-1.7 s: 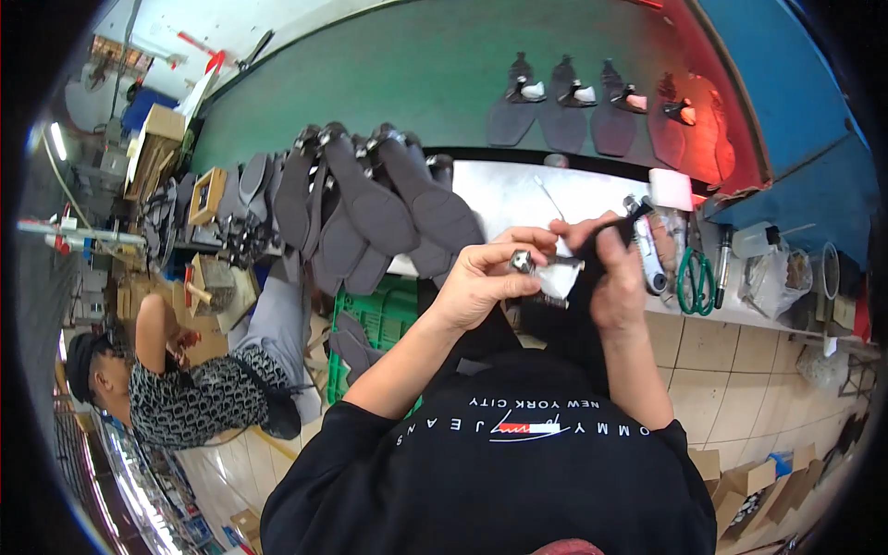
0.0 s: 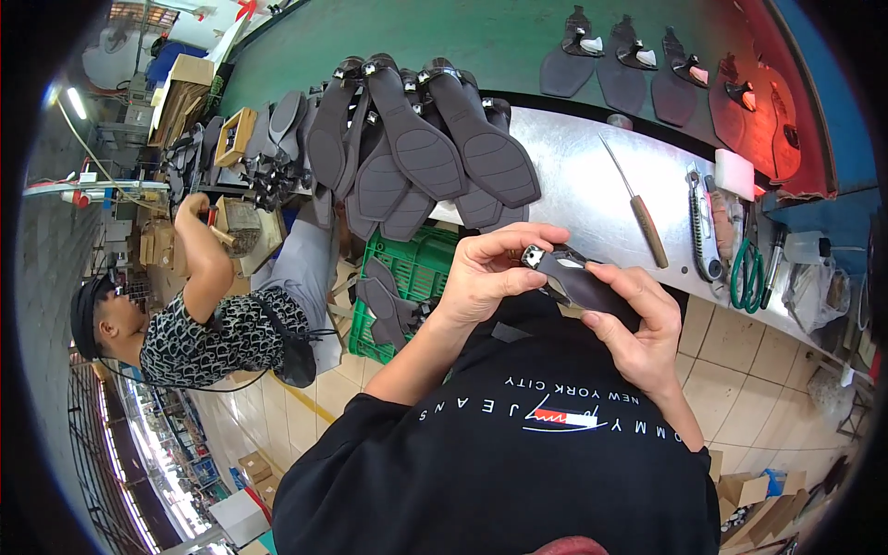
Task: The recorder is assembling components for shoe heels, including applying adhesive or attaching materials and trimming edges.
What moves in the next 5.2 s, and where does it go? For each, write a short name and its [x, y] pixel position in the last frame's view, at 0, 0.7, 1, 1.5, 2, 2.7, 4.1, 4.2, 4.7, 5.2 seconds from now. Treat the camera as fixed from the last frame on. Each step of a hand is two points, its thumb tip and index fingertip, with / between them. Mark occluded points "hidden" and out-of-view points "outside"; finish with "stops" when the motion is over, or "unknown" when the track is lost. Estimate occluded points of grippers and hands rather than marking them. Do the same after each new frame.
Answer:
black shoe sole with heel: [590, 287] [588, 299] [588, 297] [593, 290] [585, 283] [577, 285] [571, 310] [573, 309] [558, 197] [547, 171]
left hand: [539, 283]/[548, 248] [534, 290]/[554, 259] [533, 292]/[559, 262] [541, 283]/[572, 252] [548, 284]/[576, 247] [550, 276]/[566, 241] [556, 293]/[560, 292] [555, 294]/[560, 293] [468, 229]/[482, 211] [486, 213]/[501, 214]
right hand: [590, 316]/[596, 267] [587, 322]/[592, 265] [587, 320]/[593, 266] [592, 309]/[595, 262] [589, 307]/[584, 290] [573, 313]/[579, 294] [576, 311]/[590, 302] [577, 311]/[588, 303] [658, 170]/[650, 153] [648, 204]/[650, 182]

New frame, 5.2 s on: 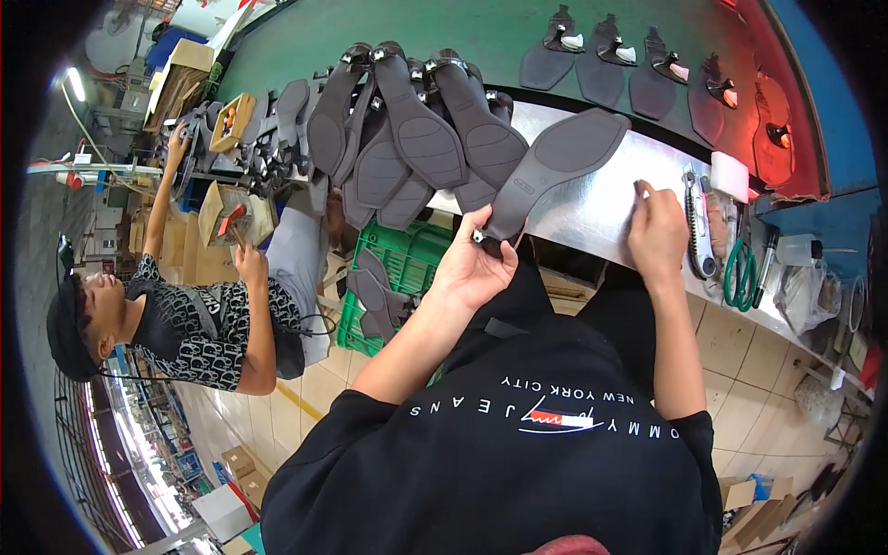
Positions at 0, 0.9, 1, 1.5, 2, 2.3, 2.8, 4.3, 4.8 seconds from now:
black shoe sole with heel: [548, 166] [585, 211] [599, 197] [590, 224] [585, 163] [471, 143] [509, 125] [407, 113] [407, 113]
wooden-handled awl: [644, 191] [580, 246] [556, 274] [556, 271] [531, 276] [541, 259] [525, 281] [628, 198] [663, 183]
left hand: [486, 205]/[501, 207] [500, 200]/[537, 221] [473, 193]/[529, 218] [426, 203]/[520, 220] [437, 184]/[506, 204] [478, 180]/[506, 214] [448, 152]/[496, 184] [549, 29]/[523, 17] [544, 48]/[534, 38]
right hand: [645, 203]/[648, 182] [582, 260]/[565, 237] [568, 277]/[560, 240] [567, 278]/[550, 273] [539, 300]/[539, 294] [547, 273]/[555, 277] [527, 296]/[531, 300] [635, 217]/[628, 202] [663, 207]/[657, 179]

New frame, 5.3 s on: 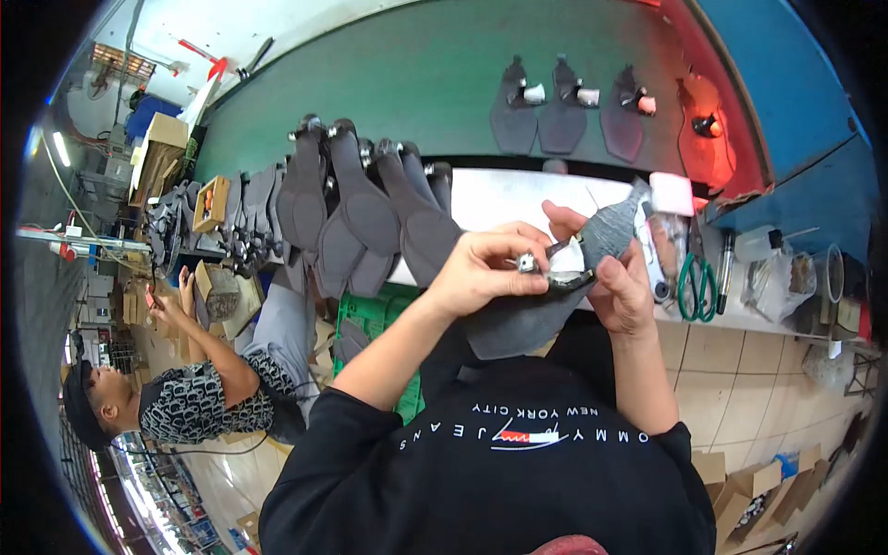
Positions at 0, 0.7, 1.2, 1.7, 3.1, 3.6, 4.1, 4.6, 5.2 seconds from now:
black shoe sole with heel: [548, 291] [534, 318] [536, 319] [539, 321] [542, 334] [542, 331] [533, 326] [532, 332] [524, 341]
wooden-handled awl: [613, 229] [620, 247] stops
left hand: [541, 280]/[542, 262] [493, 312]/[495, 282] [488, 307]/[493, 285] [498, 318]/[501, 288] [494, 330]/[510, 302] [494, 325]/[518, 298] [503, 327]/[520, 294] [502, 326]/[520, 297] [500, 313]/[518, 308]
right hand: [616, 258]/[584, 217] [542, 346]/[544, 297] [543, 346]/[547, 301] [544, 346]/[548, 302] [537, 348]/[540, 309] [536, 344]/[536, 314] [536, 349]/[530, 335] [530, 359]/[534, 341] [536, 343]/[548, 337]

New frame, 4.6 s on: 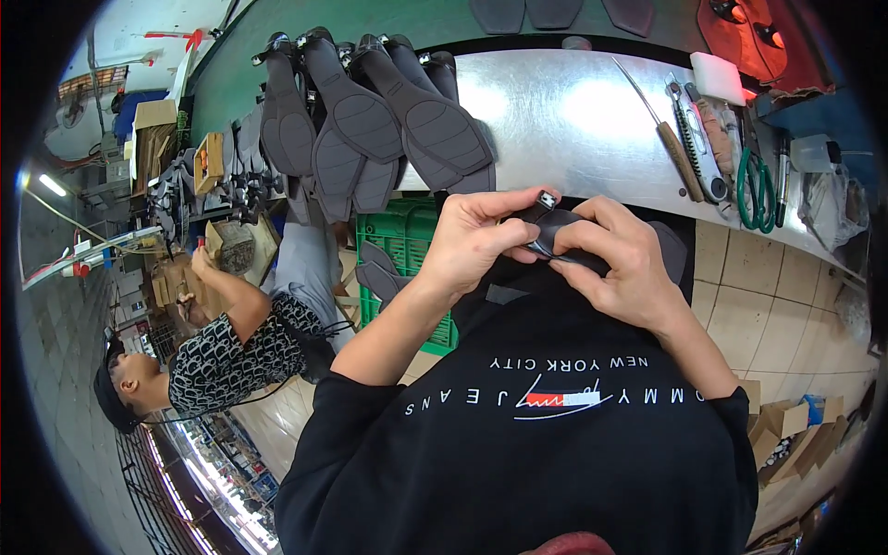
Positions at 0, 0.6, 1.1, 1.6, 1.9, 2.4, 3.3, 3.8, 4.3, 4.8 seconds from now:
black shoe sole with heel: [566, 233] [559, 245] [562, 252] [564, 256] [515, 131] [530, 109] [597, 161] [596, 176] [420, 137] [476, 100]
wooden-handled awl: [662, 129] [662, 129] [662, 129] [662, 129] [662, 129] [547, 214] [547, 220] [522, 229] [532, 211] [493, 278]
left hand: [529, 228]/[547, 190] [525, 211]/[546, 205] [543, 230]/[555, 231] [535, 235]/[542, 230] [441, 187]/[452, 169] [472, 169]/[486, 172] [419, 168]/[502, 178] [370, 194]/[493, 188] [440, 153]/[485, 175] [442, 135]/[496, 160]
right hand: [566, 267]/[569, 245] [572, 248]/[587, 239] [571, 250]/[586, 246] [562, 245]/[574, 236] [652, 100]/[652, 75] [574, 219]/[553, 165] [548, 226]/[526, 205] [538, 240]/[533, 231] [551, 223]/[553, 220] [521, 268]/[527, 266]

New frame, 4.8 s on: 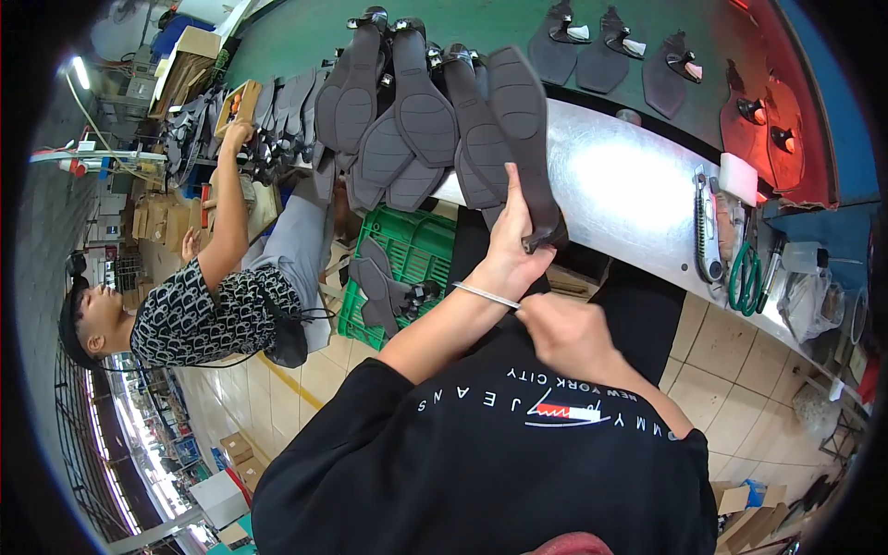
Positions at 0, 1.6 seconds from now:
black shoe sole with heel: [524, 139] [476, 107]
wooden-handled awl: [511, 304] [669, 175]
left hand: [494, 162]/[536, 199] [562, 36]/[545, 29]
right hand: [538, 301]/[544, 300] [669, 201]/[670, 172]

